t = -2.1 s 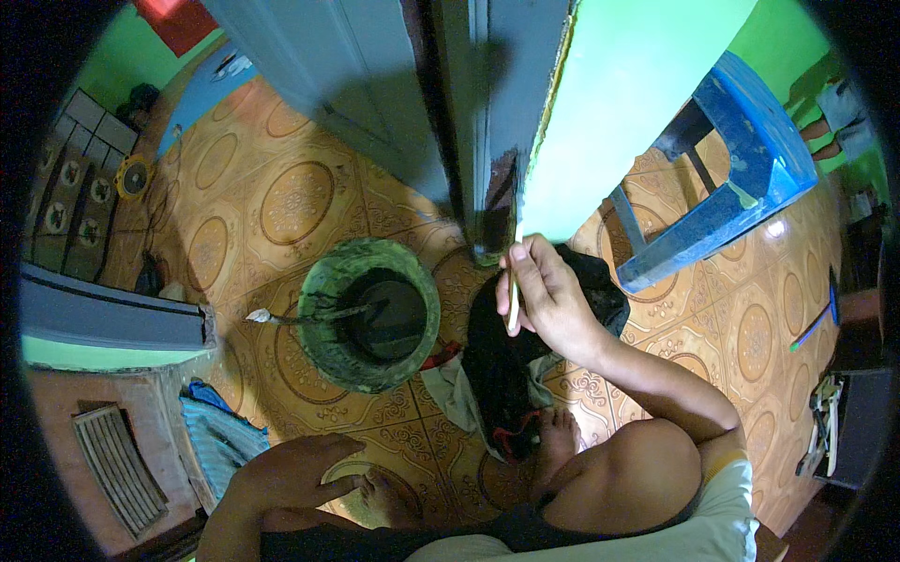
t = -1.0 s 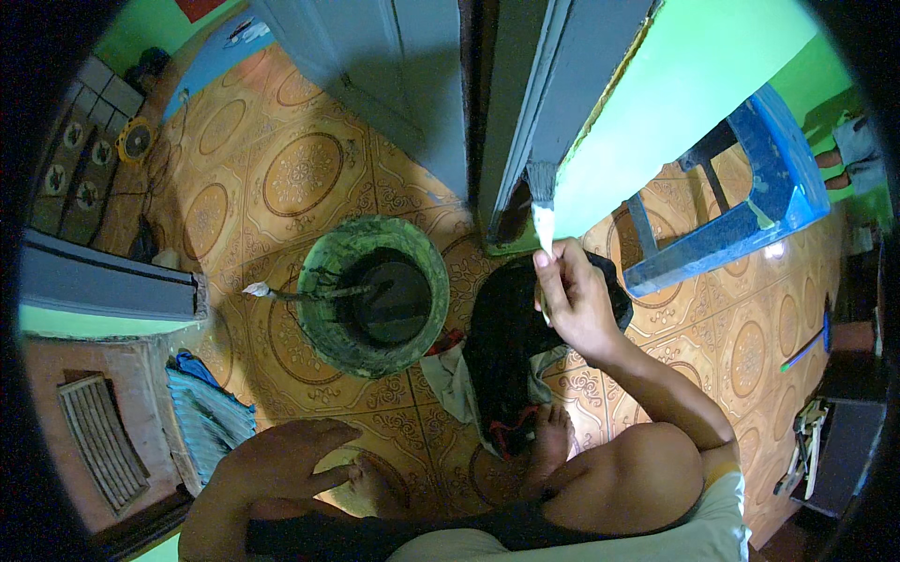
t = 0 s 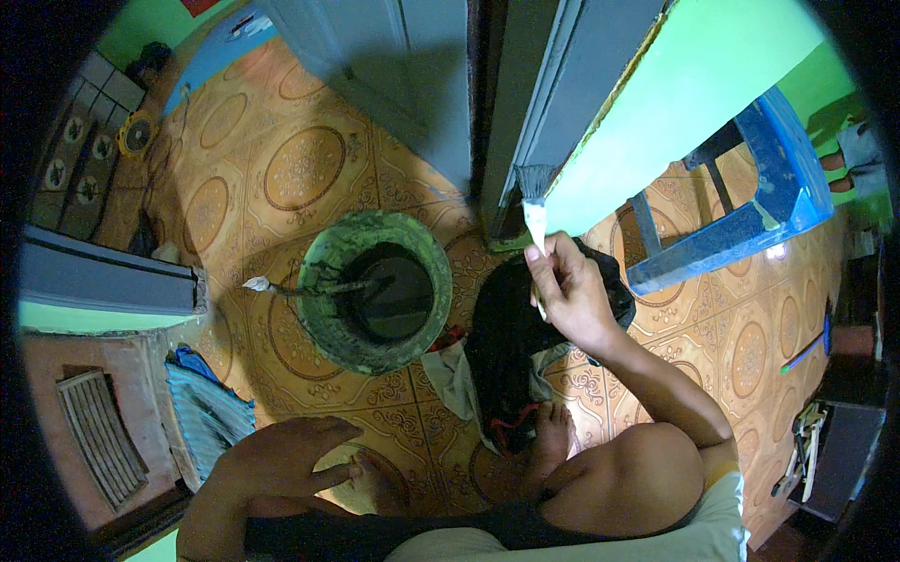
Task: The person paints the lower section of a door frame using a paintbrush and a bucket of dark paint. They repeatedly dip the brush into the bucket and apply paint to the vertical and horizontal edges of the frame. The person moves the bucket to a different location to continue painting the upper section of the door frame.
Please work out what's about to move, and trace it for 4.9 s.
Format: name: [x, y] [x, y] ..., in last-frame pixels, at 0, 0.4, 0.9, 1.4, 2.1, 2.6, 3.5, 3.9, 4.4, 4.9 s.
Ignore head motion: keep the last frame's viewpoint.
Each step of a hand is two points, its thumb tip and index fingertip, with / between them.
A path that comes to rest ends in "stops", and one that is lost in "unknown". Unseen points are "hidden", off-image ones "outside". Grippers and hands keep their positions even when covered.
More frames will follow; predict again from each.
paintbrush with pale flat handle: [536, 228] [534, 209] [536, 203] [543, 210] [543, 238] [542, 240] [493, 280] [418, 274] [404, 284] [392, 280]
left hand: [358, 476]/[354, 433] [355, 478]/[349, 436] [357, 477]/[350, 436] [355, 479]/[350, 434] [360, 481]/[356, 430] [357, 484]/[355, 433] [357, 483]/[350, 437] [388, 517]/[383, 490] [382, 529]/[386, 507] [388, 534]/[384, 510]
right hand: [530, 252]/[541, 267] [525, 237]/[536, 250] [528, 234]/[538, 249] [533, 241]/[536, 255] [539, 260]/[525, 273] [537, 257]/[520, 271] [502, 309]/[502, 315] [452, 279]/[442, 262] [409, 276]/[415, 272] [399, 271]/[403, 265]

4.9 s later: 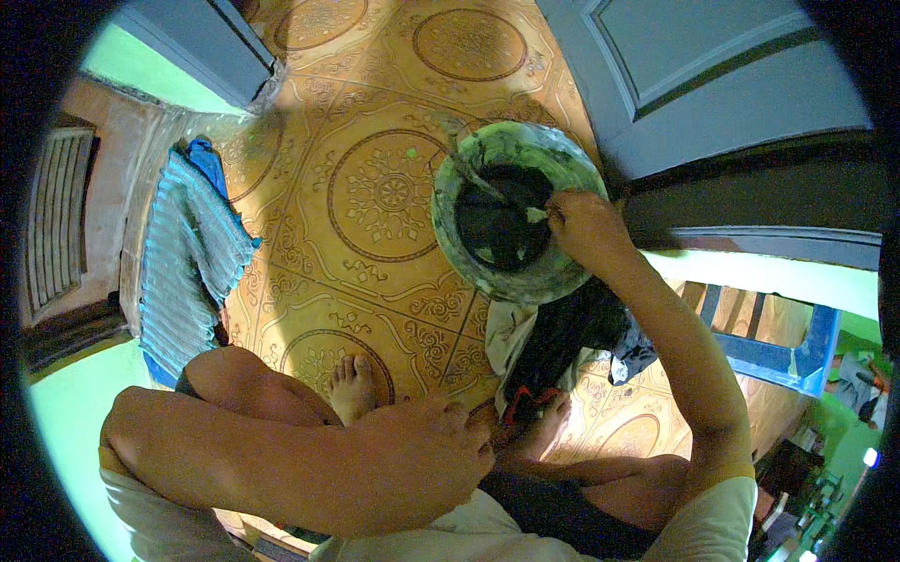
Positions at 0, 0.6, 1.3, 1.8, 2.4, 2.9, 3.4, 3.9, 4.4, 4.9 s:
paintbrush with pale flat handle: [536, 215] [608, 264] [678, 279] [666, 271] [671, 273] [683, 276] [693, 273] [701, 272] [705, 274] [696, 279]
left hand: [461, 486]/[460, 456] [452, 460]/[450, 418] [474, 426]/[464, 377] [458, 421]/[455, 373] [459, 418]/[446, 363] [464, 413]/[450, 357] [452, 412]/[439, 355] [458, 414]/[444, 357] stops
right hand: [553, 213]/[554, 210] [632, 298]/[619, 280] [664, 307]/[663, 292] [655, 293]/[650, 284] [658, 298]/[653, 285] [669, 303]/[664, 286] [678, 301]/[673, 281] [687, 299]/[681, 280] [691, 302]/[686, 280] [688, 299]/[679, 287]

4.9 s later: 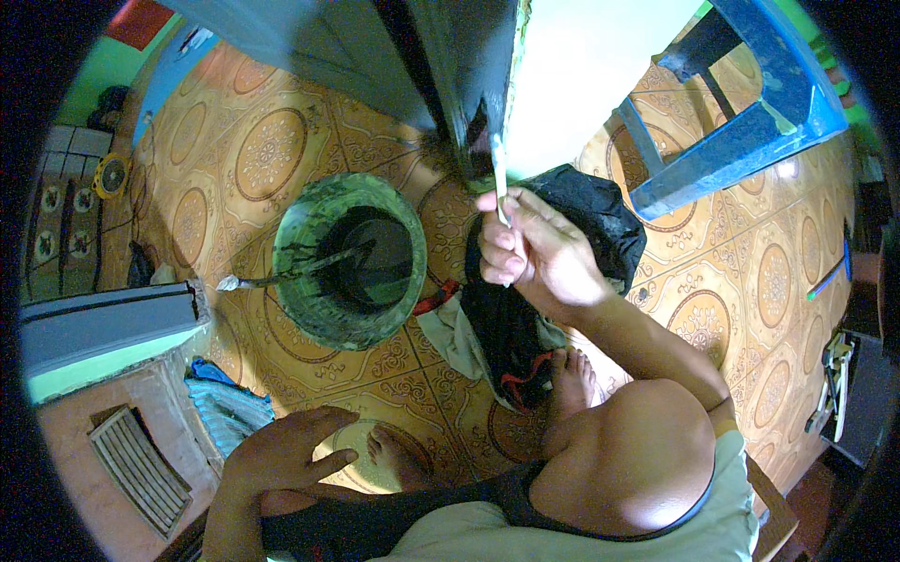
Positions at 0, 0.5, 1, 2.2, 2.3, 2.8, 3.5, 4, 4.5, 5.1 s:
paintbrush with pale flat handle: [499, 169] [498, 169] [503, 176] [499, 170] [501, 186] [508, 157] [493, 159] [514, 162] [507, 181] [514, 195]
right hand: [513, 197]/[483, 200] [508, 194]/[483, 204] [511, 201]/[487, 210] [508, 197]/[484, 209] [508, 209]/[486, 220] [521, 188]/[494, 199] [498, 190]/[487, 200] [503, 202]/[496, 205] [506, 216]/[502, 215] [509, 231]/[516, 229]

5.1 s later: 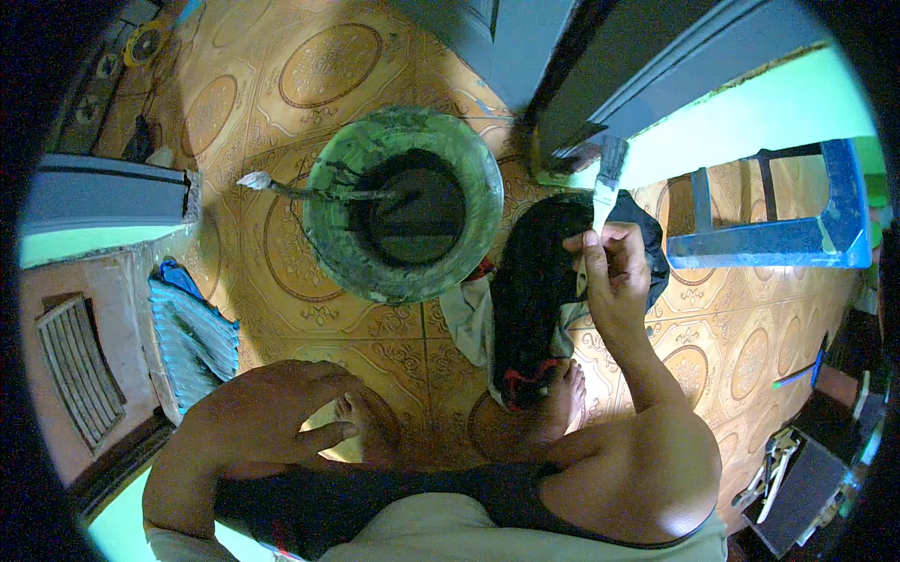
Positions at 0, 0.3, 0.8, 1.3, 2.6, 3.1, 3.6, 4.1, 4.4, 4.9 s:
paintbrush with pale flat handle: [603, 204] [601, 188] [599, 182] [585, 191] [594, 190] [578, 201] [568, 207] [572, 203] [574, 191] [573, 196]
left hand: [355, 436]/[349, 386] [346, 443]/[346, 394] [343, 444]/[344, 392] [342, 439]/[341, 387] [344, 439]/[344, 387] [346, 429]/[349, 378] [344, 428]/[338, 375] [343, 426]/[338, 375] [341, 422]/[336, 374] [338, 418]/[335, 373]
right hand: [588, 235]/[592, 236] [584, 225]/[590, 222] [585, 206]/[598, 211] [572, 217]/[586, 220] [570, 215]/[572, 215] [573, 226]/[572, 226] [566, 231]/[566, 232] [564, 219]/[554, 224] [565, 208]/[555, 211] [568, 209]/[552, 212]

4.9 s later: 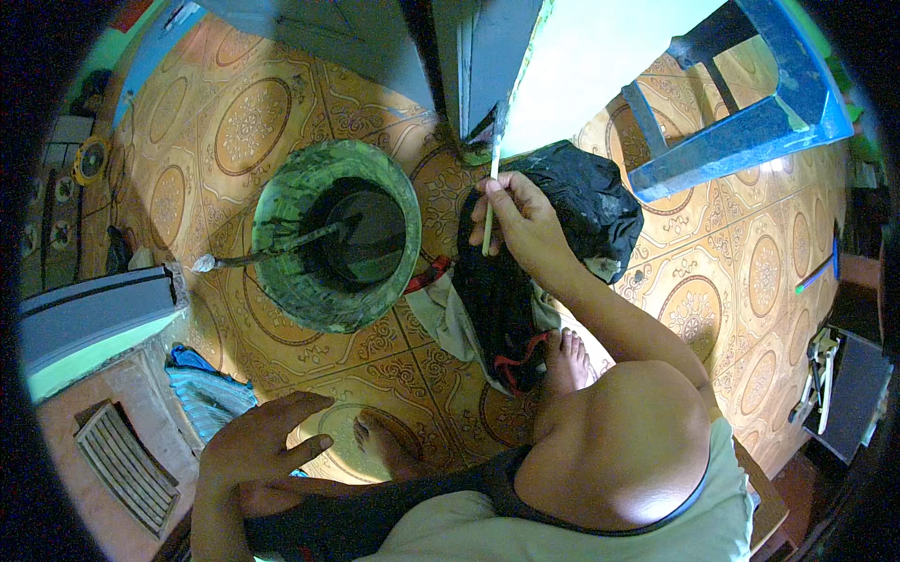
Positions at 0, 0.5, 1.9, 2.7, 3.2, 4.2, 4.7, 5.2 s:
paintbrush with pale flat handle: [494, 169] [494, 173] [494, 175] [501, 177] [499, 179] [503, 183] [503, 187] [501, 170]
right hand: [491, 184]/[480, 192] [494, 183]/[480, 192] [491, 186]/[481, 196] [500, 198]/[489, 202] [496, 193]/[487, 201] [502, 199]/[490, 206] [499, 203]/[495, 210] [497, 184]/[502, 190]

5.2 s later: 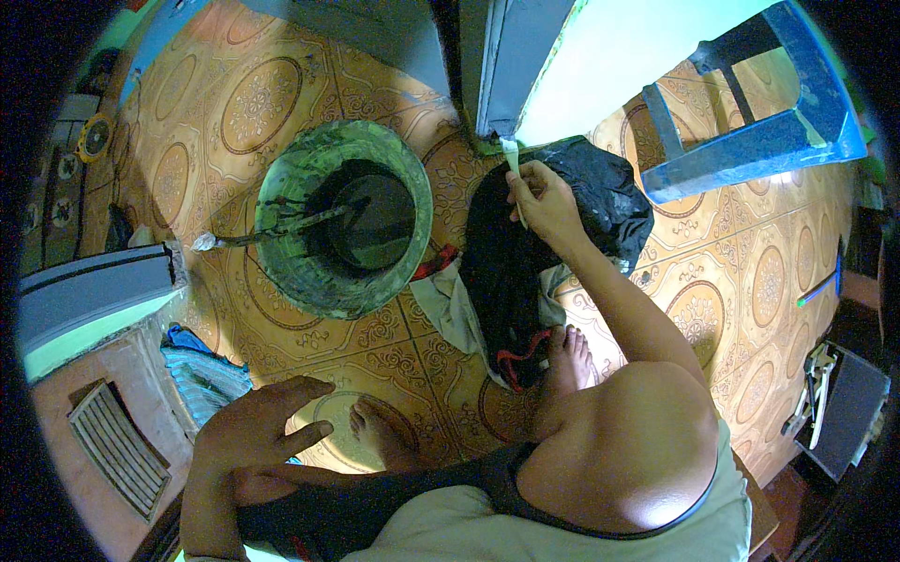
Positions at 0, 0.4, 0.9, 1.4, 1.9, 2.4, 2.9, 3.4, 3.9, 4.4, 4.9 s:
paintbrush with pale flat handle: [513, 162] [516, 172] [511, 184] [505, 183] [501, 180] [505, 175] [511, 179] [512, 184] [504, 197] [376, 204] [375, 207]
right hand: [508, 175]/[513, 182] [506, 195]/[511, 199] [506, 207]/[512, 209] [506, 201]/[513, 204] [504, 199]/[511, 200] [509, 193]/[515, 194] [511, 198]/[513, 203] [508, 202]/[510, 206] [510, 219]/[515, 216] [425, 199]/[404, 180] [383, 201]/[383, 193]

